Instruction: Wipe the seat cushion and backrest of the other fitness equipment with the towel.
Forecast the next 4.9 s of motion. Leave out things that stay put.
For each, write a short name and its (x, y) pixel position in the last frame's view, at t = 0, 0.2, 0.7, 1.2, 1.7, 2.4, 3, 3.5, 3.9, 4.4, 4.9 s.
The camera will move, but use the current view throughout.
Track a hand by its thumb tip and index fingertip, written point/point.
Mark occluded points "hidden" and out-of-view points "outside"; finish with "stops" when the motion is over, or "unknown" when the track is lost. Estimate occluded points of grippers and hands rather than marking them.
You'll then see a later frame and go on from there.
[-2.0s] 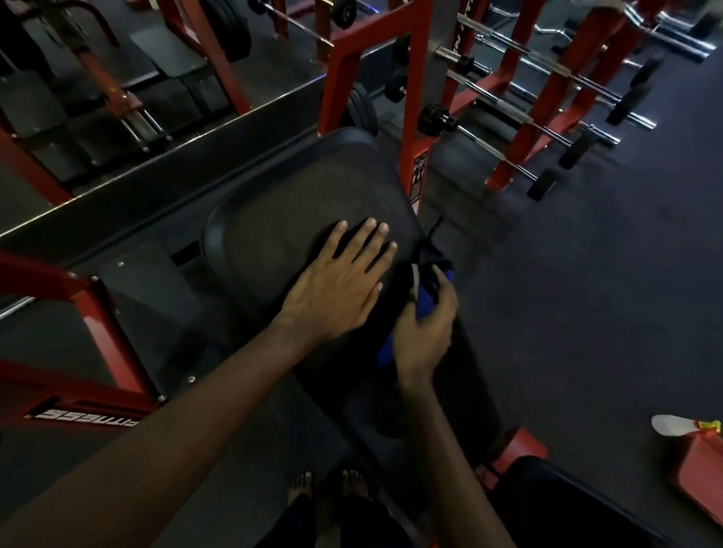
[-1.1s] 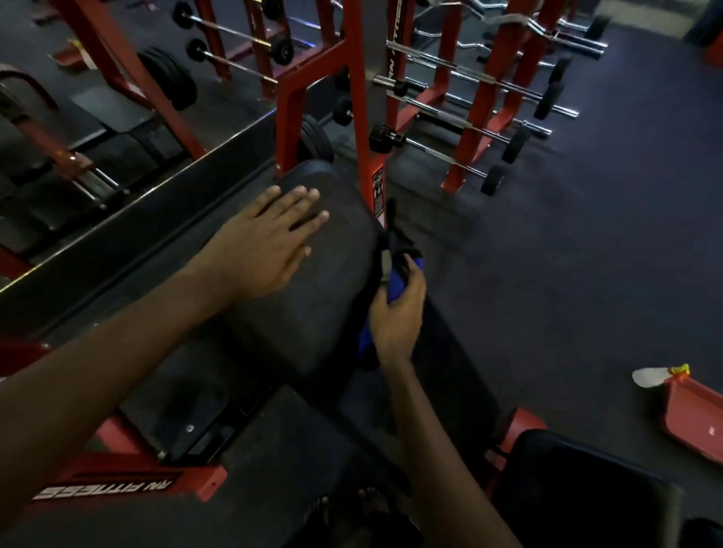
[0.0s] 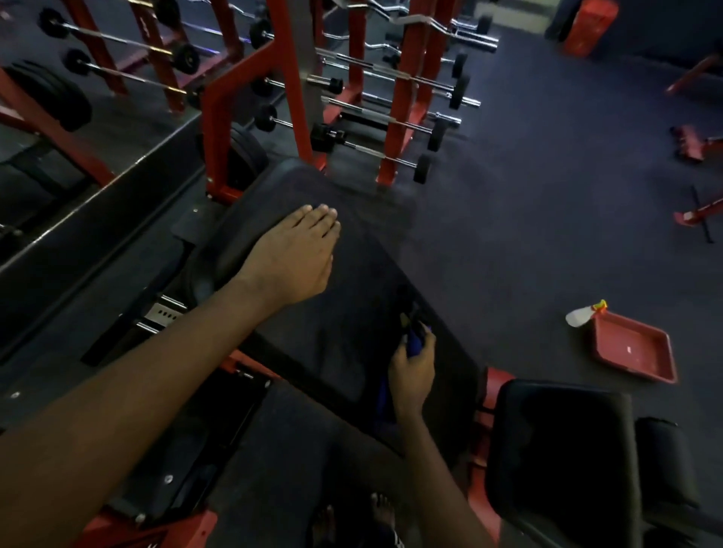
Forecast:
blue and black towel: (407, 350) (398, 315) (428, 293) (368, 378) (429, 383) (446, 410) (417, 337) (422, 376) (466, 426) (472, 422) (474, 368)
left hand: (330, 252)/(335, 217) (327, 254)/(328, 221) (354, 248)/(352, 211) (375, 265)/(380, 236) (381, 272)/(385, 242) (379, 274)/(381, 243) (378, 275)/(380, 244) (385, 280)/(388, 252) (409, 320)/(412, 295) (412, 320)/(413, 294) (418, 320)/(419, 292)
right hand: (402, 341)/(414, 322) (387, 306)/(400, 288) (425, 289)/(434, 277) (355, 387)/(370, 343) (427, 381)/(442, 364) (439, 409)/(452, 390) (416, 330)/(428, 308) (420, 375)/(432, 355) (466, 421)/(476, 414) (473, 415)/(483, 410) (473, 353)/(479, 348)

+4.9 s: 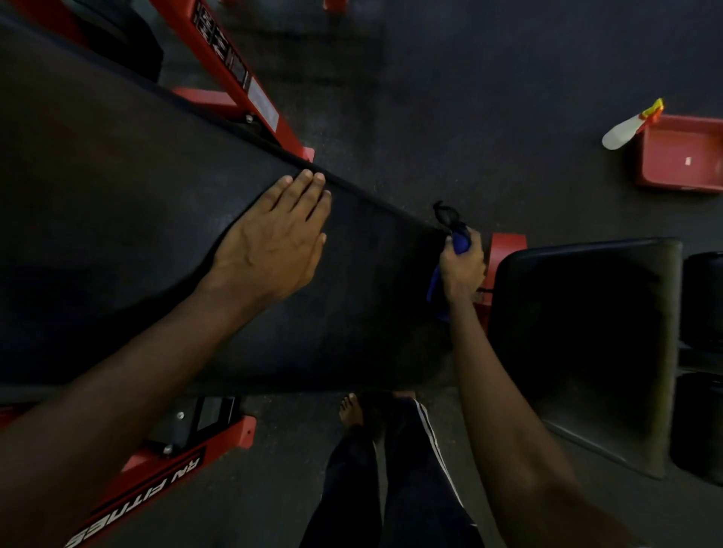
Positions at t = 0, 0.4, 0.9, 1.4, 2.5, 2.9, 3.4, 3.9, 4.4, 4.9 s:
blue and black towel: (451, 258) (397, 250) (425, 256) (464, 331) (579, 371) (575, 274) (606, 306) (602, 396) (675, 322) (591, 365)
left hand: (323, 229)/(322, 181) (325, 228)/(325, 181) (328, 238)/(323, 184) (331, 243)/(325, 183) (470, 303)/(470, 294) (494, 311)/(499, 304) (494, 330)/(498, 314) (502, 334)/(500, 311) (528, 338)/(501, 311) (499, 337)/(499, 313)
right hand: (446, 240)/(457, 229) (386, 242)/(401, 216) (421, 247)/(436, 226) (461, 326)/(474, 317) (537, 396)/(511, 362) (532, 278)/(532, 249) (579, 311)/(563, 275) (553, 418)/(536, 372) (636, 312)/(636, 278) (539, 380)/(528, 343)

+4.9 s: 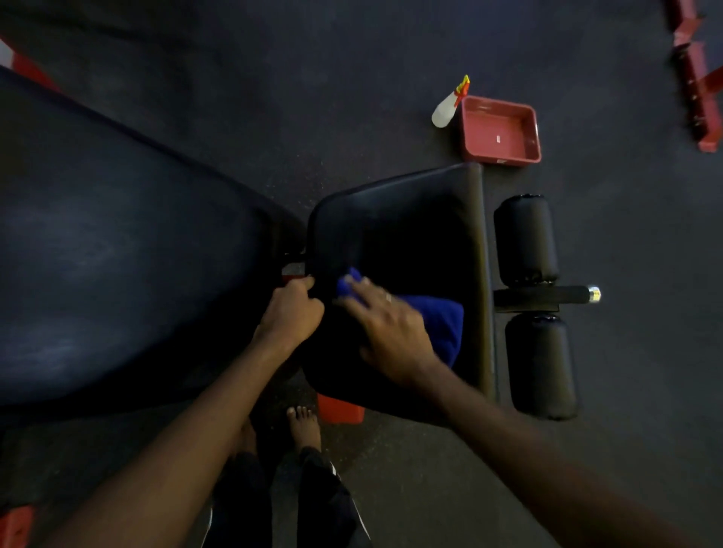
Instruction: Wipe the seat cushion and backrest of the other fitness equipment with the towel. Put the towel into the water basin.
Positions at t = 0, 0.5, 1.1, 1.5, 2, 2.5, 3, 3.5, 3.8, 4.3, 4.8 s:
blue and black towel: (412, 316) (379, 354) hidden hidden hidden hidden outside outside outside outside (665, 12)
left hand: (305, 302)/(311, 274) (290, 227)/(305, 214) unknown

